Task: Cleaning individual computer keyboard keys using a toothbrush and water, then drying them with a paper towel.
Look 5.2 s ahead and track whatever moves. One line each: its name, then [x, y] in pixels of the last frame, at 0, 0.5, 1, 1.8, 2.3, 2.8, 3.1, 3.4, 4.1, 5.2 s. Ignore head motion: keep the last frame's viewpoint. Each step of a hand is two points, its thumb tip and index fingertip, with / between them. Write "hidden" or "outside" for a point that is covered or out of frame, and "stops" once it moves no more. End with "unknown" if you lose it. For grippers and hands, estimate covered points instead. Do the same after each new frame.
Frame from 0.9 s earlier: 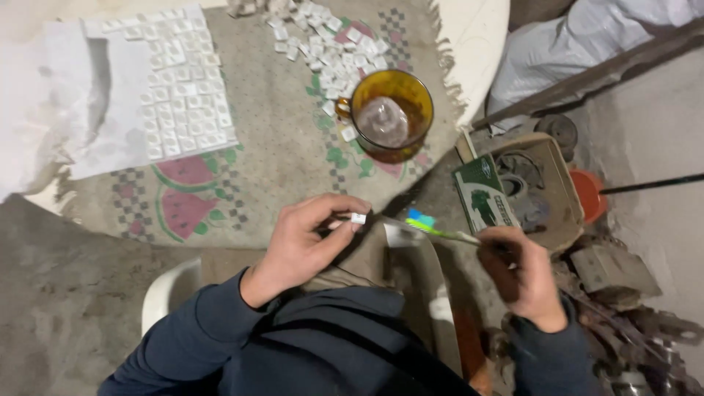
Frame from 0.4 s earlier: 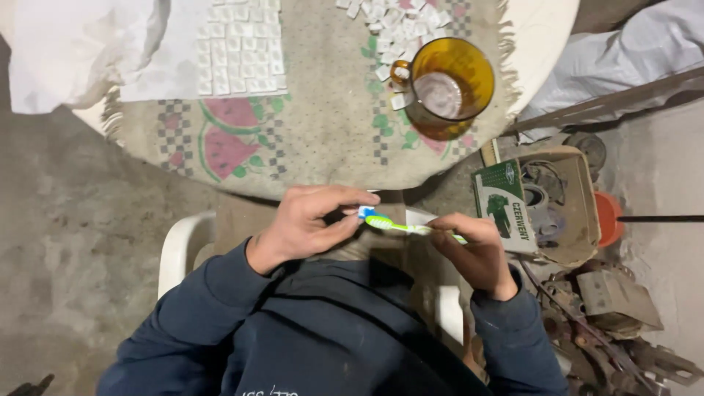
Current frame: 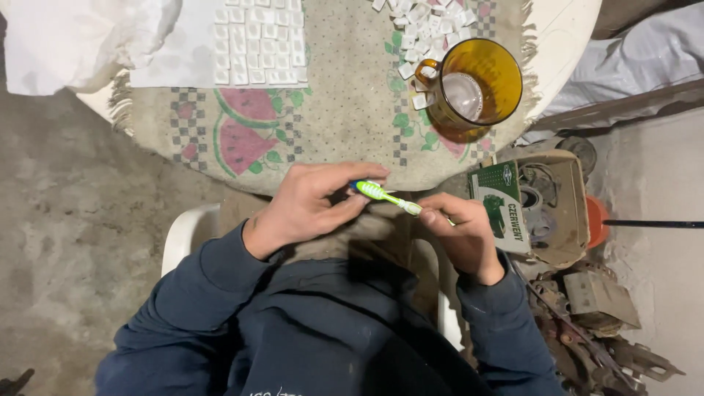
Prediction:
green and white toothbrush: [405, 205] [409, 190] [403, 183] [384, 171] [382, 176] [387, 178] [385, 177] [387, 175] [401, 180] [371, 179]
white keyboard keycap: [373, 194] [358, 163] [350, 163] [335, 136] [336, 138] [345, 141] [348, 133] [349, 122] [336, 150] [334, 139]
left hand: [360, 199]/[377, 170] [347, 172]/[363, 147] [343, 170]/[356, 146] [336, 149]/[347, 118] [333, 147]/[339, 118] [344, 153]/[352, 130] [344, 141]/[351, 109] [343, 135]/[348, 101] [337, 161]/[345, 131] [324, 150]/[331, 123]
right hand: [429, 214]/[426, 209] [421, 197]/[419, 190] [418, 191]/[415, 187] [402, 184]/[400, 178] [397, 189]/[396, 181] [398, 193]/[394, 187] [396, 194]/[387, 196] [396, 192]/[388, 194] [416, 193]/[411, 188] [385, 194]/[376, 196]

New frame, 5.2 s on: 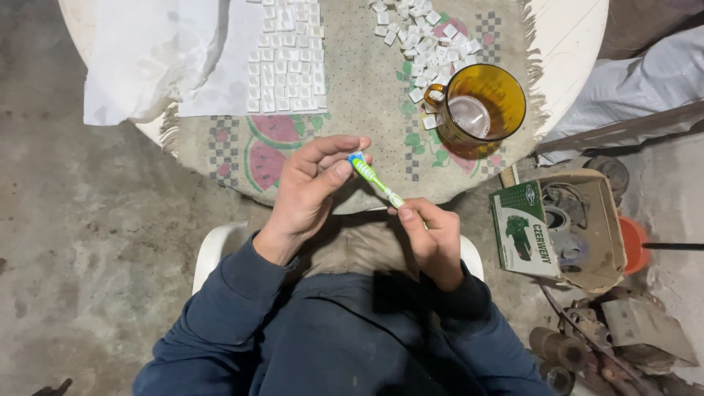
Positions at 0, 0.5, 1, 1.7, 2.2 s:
green and white toothbrush: [391, 196] [396, 202] [400, 192] [439, 186] [426, 186]
left hand: [347, 167]/[353, 142] [354, 177]/[350, 149] [360, 169]/[354, 144] [374, 183]/[379, 133] [367, 173]/[370, 126]
right hand: [404, 210]/[395, 212] [409, 217]/[396, 225] [411, 207]/[402, 207] [458, 196]/[461, 187] [444, 199]/[444, 192]

